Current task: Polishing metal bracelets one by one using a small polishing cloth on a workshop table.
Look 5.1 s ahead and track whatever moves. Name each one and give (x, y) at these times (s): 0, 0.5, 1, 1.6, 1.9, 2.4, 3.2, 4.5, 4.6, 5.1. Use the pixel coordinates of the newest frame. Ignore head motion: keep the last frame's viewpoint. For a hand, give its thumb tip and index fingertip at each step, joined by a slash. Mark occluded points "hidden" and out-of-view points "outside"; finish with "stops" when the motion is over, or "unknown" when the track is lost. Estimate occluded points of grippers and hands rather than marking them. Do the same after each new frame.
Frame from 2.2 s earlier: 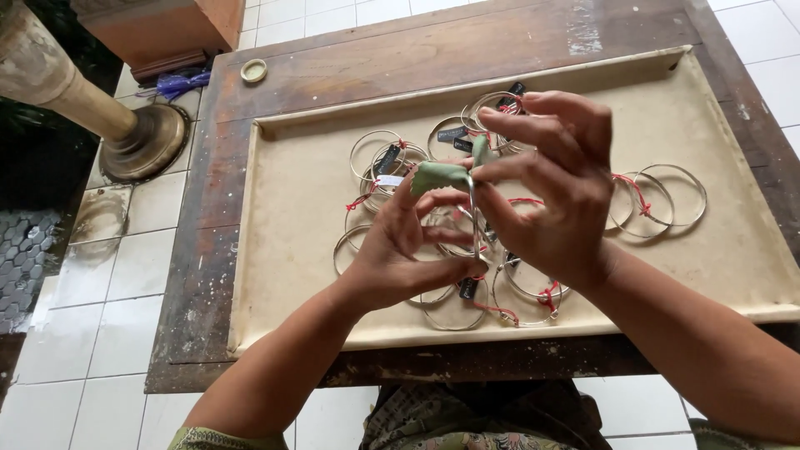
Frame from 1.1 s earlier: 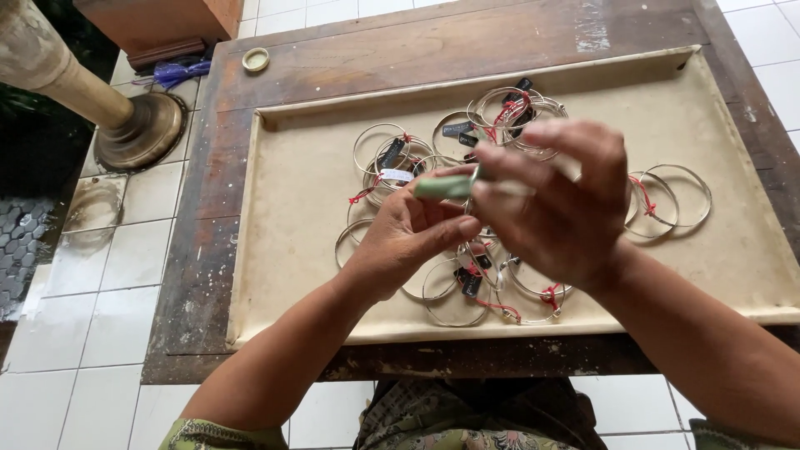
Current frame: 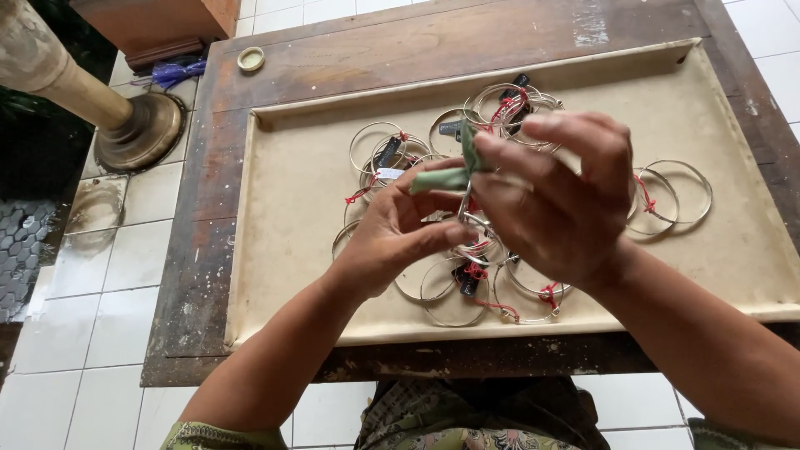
green polishing cloth: (455, 170) (458, 166) (462, 150) (454, 162) (458, 153) (458, 155) (486, 121) (598, 64) (581, 78) (506, 137)
silver bangle: (466, 210) (467, 207) (468, 203) (463, 202) (465, 204) (467, 204) (446, 185) (461, 217) stops
silver bangle bunch with red string: (502, 110) (502, 110) (502, 110) (502, 110) (502, 110) (502, 110) (502, 110) (539, 107) (530, 124) (466, 180)
left hand: (463, 233)/(470, 165) (462, 229)/(471, 163) (468, 233)/(469, 169) (463, 222)/(455, 142) (481, 245)/(440, 114) (478, 247)/(442, 118) (462, 231)/(417, 110) (478, 225)/(470, 161) (471, 214)/(458, 146) (447, 199)/(453, 190)
right hand: (463, 173)/(486, 179) (467, 163)/(492, 177) (469, 155)/(488, 162) (457, 168)/(481, 174) (466, 158)/(476, 154) (464, 157)/(474, 156) (508, 141)/(507, 133) (584, 45)/(578, 45) (553, 77)/(557, 71) (491, 153)/(475, 133)

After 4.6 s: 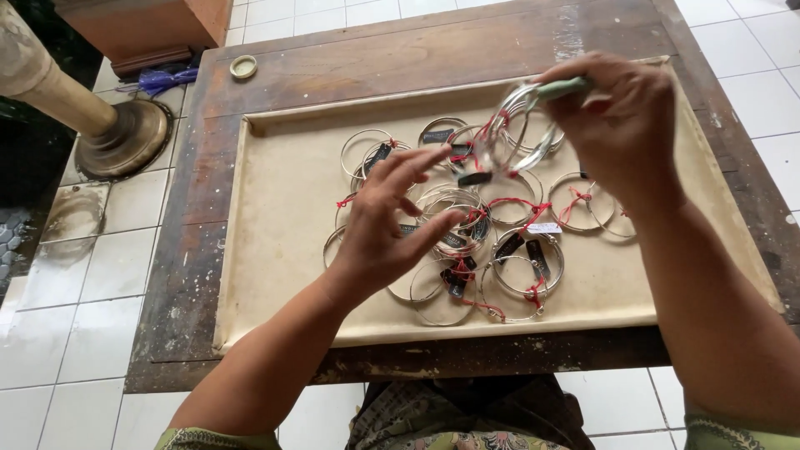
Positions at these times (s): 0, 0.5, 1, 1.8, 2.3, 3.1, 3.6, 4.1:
green polishing cloth: (561, 89) (492, 143) (485, 163) (551, 115) (538, 123) (531, 145) (533, 153) (536, 154)
silver bangle bunch with red string: (515, 130) (456, 179) (437, 161) (472, 139) stops
silver bangle bunch with red string: hidden (532, 121) (532, 121) (537, 140) (487, 150) (476, 181) (478, 184) (485, 187)
left hand: (460, 215)/(448, 151) (437, 200)/(443, 192) (446, 196)/(439, 187) (447, 219)/(457, 188) unknown
right hand: (535, 88)/(539, 82) (478, 158)/(464, 139) (457, 183)/(451, 179) (557, 125)/(555, 114) (516, 114)/(511, 116) (502, 148)/(494, 144) (500, 151)/(496, 145) (511, 153)/(500, 147)

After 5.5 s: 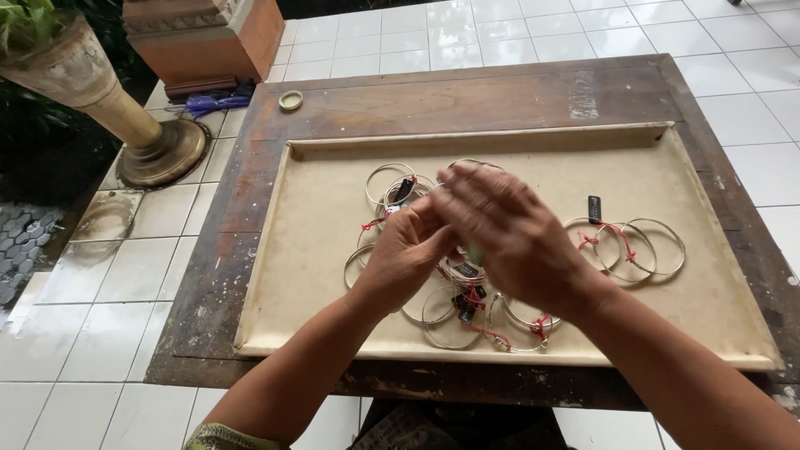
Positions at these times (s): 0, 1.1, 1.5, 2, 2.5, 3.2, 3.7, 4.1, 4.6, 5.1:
green polishing cloth: (475, 254) (482, 206) (485, 187) (476, 238) (510, 211) (501, 185) (501, 191) (486, 193) (493, 202) (511, 163)
silver bangle bunch with red string: hidden hidden (487, 219) (453, 225) (479, 228) (467, 195) (484, 214) (486, 215) (476, 218) (454, 215)
left hand: (472, 224)/(475, 220) (478, 236)/(486, 237) (479, 243)/(485, 247) (434, 211)/(432, 223) (464, 230)/(482, 232) (447, 212)/(467, 205) (475, 240)/(493, 244) (479, 250)/(496, 255) (459, 234)/(477, 244) (419, 207)/(422, 221)
right hand: (479, 218)/(436, 185) (485, 212)/(454, 191) (504, 191)/(479, 160) (483, 232)/(467, 225) (514, 182)/(490, 196) (494, 195)/(497, 163) (490, 193)/(495, 175) (485, 193)/(484, 187) (488, 192)/(485, 178) (532, 157)/(531, 148)

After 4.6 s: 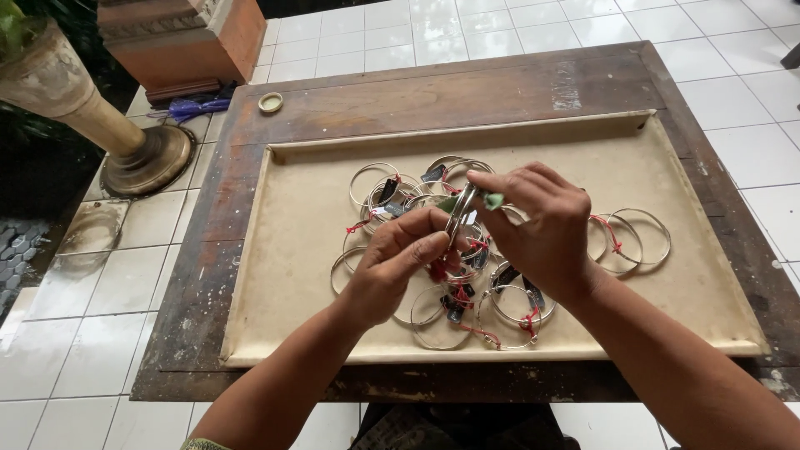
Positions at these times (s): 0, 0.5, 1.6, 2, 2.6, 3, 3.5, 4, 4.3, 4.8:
green polishing cloth: (475, 200) (492, 160) (465, 190) (462, 204) (432, 219) (462, 231) (442, 238) (434, 248) (432, 242) (430, 239)
silver bangle bunch with red string: (459, 217) (437, 215) (415, 194) (420, 194) (421, 197) (430, 205) (439, 219) (424, 222) (427, 215) (430, 209)
left hand: (441, 235)/(461, 244) (401, 208)/(405, 222) (412, 196)/(402, 157) (416, 198)/(402, 157) (419, 203)/(401, 157) (436, 215)/(411, 167) (447, 242)/(445, 204) (417, 213)/(412, 177) (408, 193)/(421, 169) (449, 243)/(456, 216)
right hand: (470, 190)/(465, 177) (513, 152)/(512, 143) (475, 194)/(472, 183) (456, 215)/(448, 194) (450, 229)/(439, 213) (461, 234)/(451, 226) (472, 237)/(457, 230) (448, 247)/(437, 239) (450, 244)/(439, 242) (461, 238)/(445, 234)

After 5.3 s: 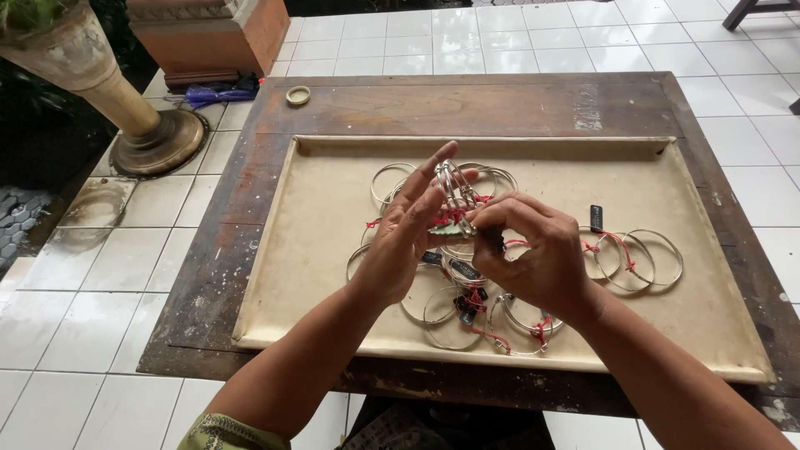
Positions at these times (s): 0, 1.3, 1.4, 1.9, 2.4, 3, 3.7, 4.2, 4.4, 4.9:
green polishing cloth: (458, 230) (470, 215) (468, 219) (474, 238) (488, 228) (478, 212) (479, 246) (482, 253) (474, 246) (456, 248)
silver bangle bunch with red string: (455, 196) (458, 192) (461, 194) (466, 205) (483, 198) (456, 194) (467, 212) (459, 205) (455, 203) (443, 204)
left hand: (439, 197)/(447, 142) (477, 233)/(445, 144) (478, 232)/(447, 144) (474, 240)/(468, 156) (461, 237)/(469, 160) (465, 216)/(446, 143) (477, 234)/(480, 180) (465, 231)/(444, 158) (459, 220)/(448, 153) (431, 201)/(438, 162)
right hand: (478, 231)/(472, 228) (489, 232)/(480, 197) (483, 235)/(474, 208) (493, 237)/(478, 227) (509, 227)/(490, 217) (491, 216)/(482, 199) (493, 235)/(479, 230) (500, 247)/(483, 232) (494, 243)/(480, 231) (477, 240)/(463, 229)

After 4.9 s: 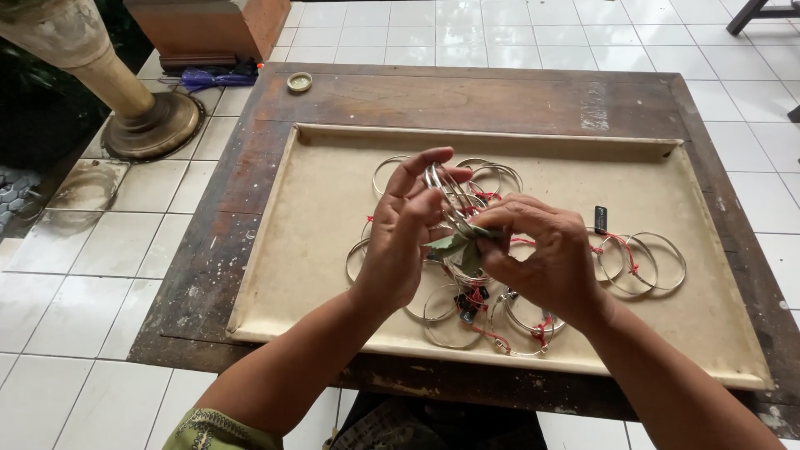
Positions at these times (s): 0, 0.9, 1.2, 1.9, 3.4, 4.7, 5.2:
green polishing cloth: (462, 245) (484, 159) (507, 170) (530, 156) (469, 184) (498, 172) (487, 175)
silver bangle bunch with red string: (451, 200) (475, 213) (489, 237) (463, 181) (503, 220) (495, 231) (502, 216)
left hand: (440, 196)/(448, 155) (458, 199)/(473, 204) (483, 226)/(499, 240) (438, 193)/(455, 200) (496, 253)/(501, 267) (493, 244)/(502, 270) (499, 251)/(496, 278)
right hand: (485, 238)/(471, 226) (516, 188)/(504, 166) (511, 208)/(496, 191) (543, 179)/(524, 135) (496, 193)/(479, 190) (507, 202)/(499, 191) (503, 190)/(496, 180)

